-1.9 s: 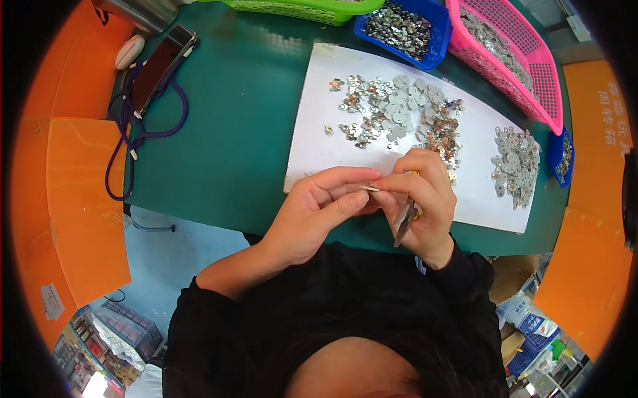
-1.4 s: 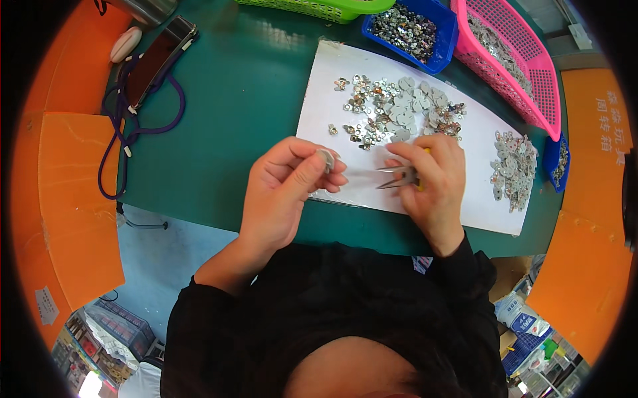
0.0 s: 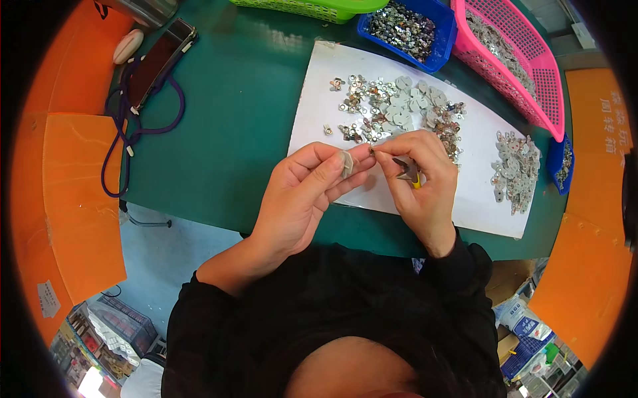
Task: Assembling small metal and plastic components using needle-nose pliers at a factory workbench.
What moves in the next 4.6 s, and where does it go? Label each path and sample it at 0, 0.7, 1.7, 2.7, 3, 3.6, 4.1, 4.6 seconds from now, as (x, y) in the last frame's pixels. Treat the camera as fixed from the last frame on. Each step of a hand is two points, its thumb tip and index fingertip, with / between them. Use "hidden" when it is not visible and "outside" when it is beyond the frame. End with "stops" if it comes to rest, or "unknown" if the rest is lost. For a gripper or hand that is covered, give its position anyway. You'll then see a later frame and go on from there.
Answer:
yellow-handled needle-nose pliers: (411, 172) (421, 167) (420, 176) (423, 203) (419, 230) (417, 190) (411, 191) (424, 199)
grey plastic disc: (346, 164) (364, 164) (381, 168) (376, 165) (380, 182) (373, 187) (374, 190) (364, 172)
small metal contact clip: (371, 150) (384, 147) (387, 179) (381, 176) (384, 186) (377, 185) (377, 188) (365, 174)
left hand: (335, 154)/(350, 159) (353, 156)/(367, 156) (368, 165)/(375, 160) (363, 164)/(357, 151) (372, 178)/(389, 161) (365, 186)/(377, 175) (369, 190)/(378, 177) (362, 175)/(377, 160)
right hand: (385, 154)/(386, 150) (397, 147)/(399, 145) (394, 176)/(395, 174) (382, 181)/(394, 163) (384, 191)/(403, 180) (425, 183)/(427, 165) (415, 185)/(417, 171) (412, 207)/(421, 200)

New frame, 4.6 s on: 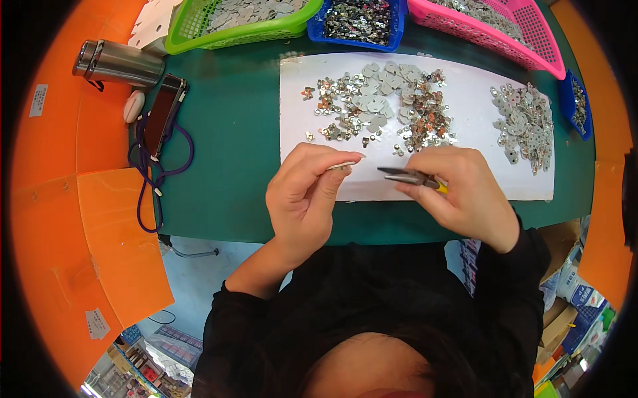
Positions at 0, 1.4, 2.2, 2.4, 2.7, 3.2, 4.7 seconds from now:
yellow-handled needle-nose pliers: (419, 178) (427, 174) (397, 176) (396, 175) (396, 176) (471, 129) (425, 158)
grey plastic disc: (342, 165) (362, 175) (357, 173) (356, 174) (358, 169) hidden (380, 167)
small metal contact clip: (344, 167) (365, 177) hidden hidden hidden hidden hidden
left hand: (342, 168)/(351, 151) (360, 173)/(358, 172) (351, 164)/(352, 165) (348, 167)/(352, 170) (345, 168)/(357, 171) (213, 330)/(213, 331) (378, 174)/(365, 145)
right hand: (407, 189)/(416, 180) (433, 179)/(442, 170) (400, 182)/(406, 170) (400, 181)/(405, 169) (392, 184)/(404, 173) (455, 131)/(457, 122) (400, 157)/(402, 148)

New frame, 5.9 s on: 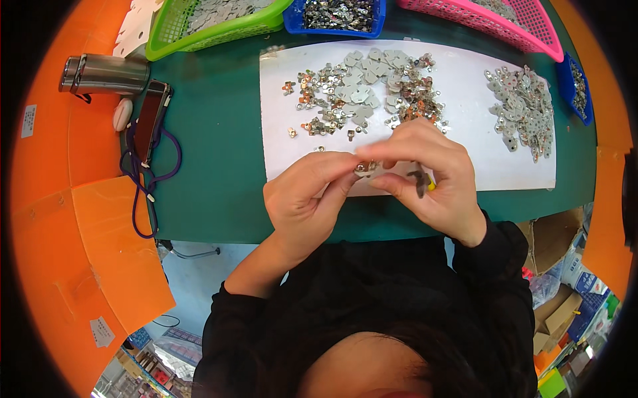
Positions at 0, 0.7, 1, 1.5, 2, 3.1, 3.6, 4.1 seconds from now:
yellow-handled needle-nose pliers: (422, 179) (415, 161) (403, 171) (393, 173) (410, 147) (416, 154) (412, 167) (405, 173)
grey plastic disc: (365, 170) (364, 170) (371, 177) (360, 168) (347, 158) (358, 167) (365, 179) (363, 182)
left hand: (352, 170)/(359, 155) (346, 167)/(350, 158) (357, 173)/(357, 164) (353, 168)/(363, 163) (325, 144)/(336, 159) (347, 154)/(343, 170) (347, 178)/(350, 178) (351, 181)/(350, 184)
right hand: (378, 179)/(369, 164) (395, 182)/(402, 150) (386, 190)/(403, 158) (371, 185)/(397, 174) (391, 157)/(413, 138) (412, 170)/(439, 152) (417, 183)/(436, 156) (404, 188)/(434, 163)

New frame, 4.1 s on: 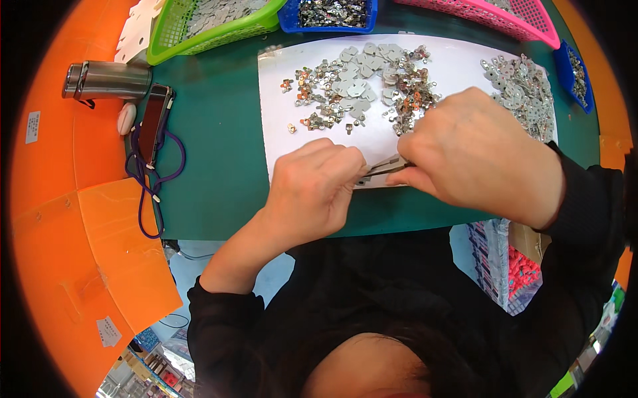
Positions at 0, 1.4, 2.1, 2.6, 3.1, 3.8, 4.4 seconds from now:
yellow-handled needle-nose pliers: (405, 163) (419, 130) (428, 158) (447, 153) (528, 108) (483, 146) (413, 172)
grey plastic disc: (363, 174) (351, 156) (377, 153) hidden hidden hidden hidden
grey plastic disc: hidden hidden hidden hidden hidden (355, 105) (285, 120)
left hand: (351, 174)/(350, 176) (332, 132)/(350, 159) (381, 173)/(381, 163) (374, 166)/(380, 162) (293, 111)/(291, 106) (355, 113)/(350, 100) (278, 114)/(289, 93)
right hand: (404, 178)/(433, 153) (386, 163)/(385, 139) (396, 157)/(400, 147) (435, 136)/(435, 129) (509, 102)/(507, 102) (458, 132)/(464, 128) (403, 148)/(401, 135)

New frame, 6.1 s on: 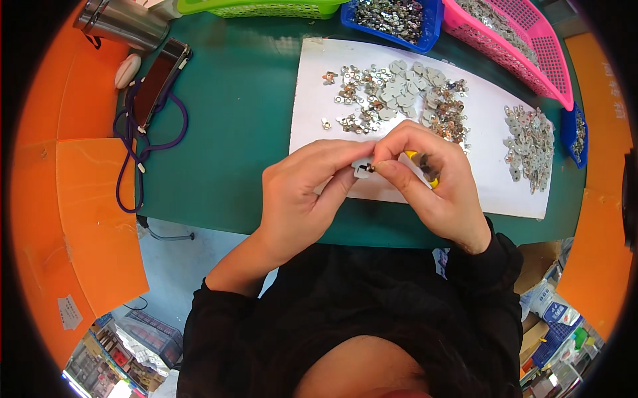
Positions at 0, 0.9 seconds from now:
yellow-handled needle-nose pliers: (427, 167) (449, 155)
grey plastic disc: (362, 168) (399, 173)
small metal contact clip: (370, 168) (412, 176)
left hand: (344, 162)/(362, 140) (377, 174)/(388, 174)
right hand: (383, 165)/(385, 167) (428, 169)/(429, 166)

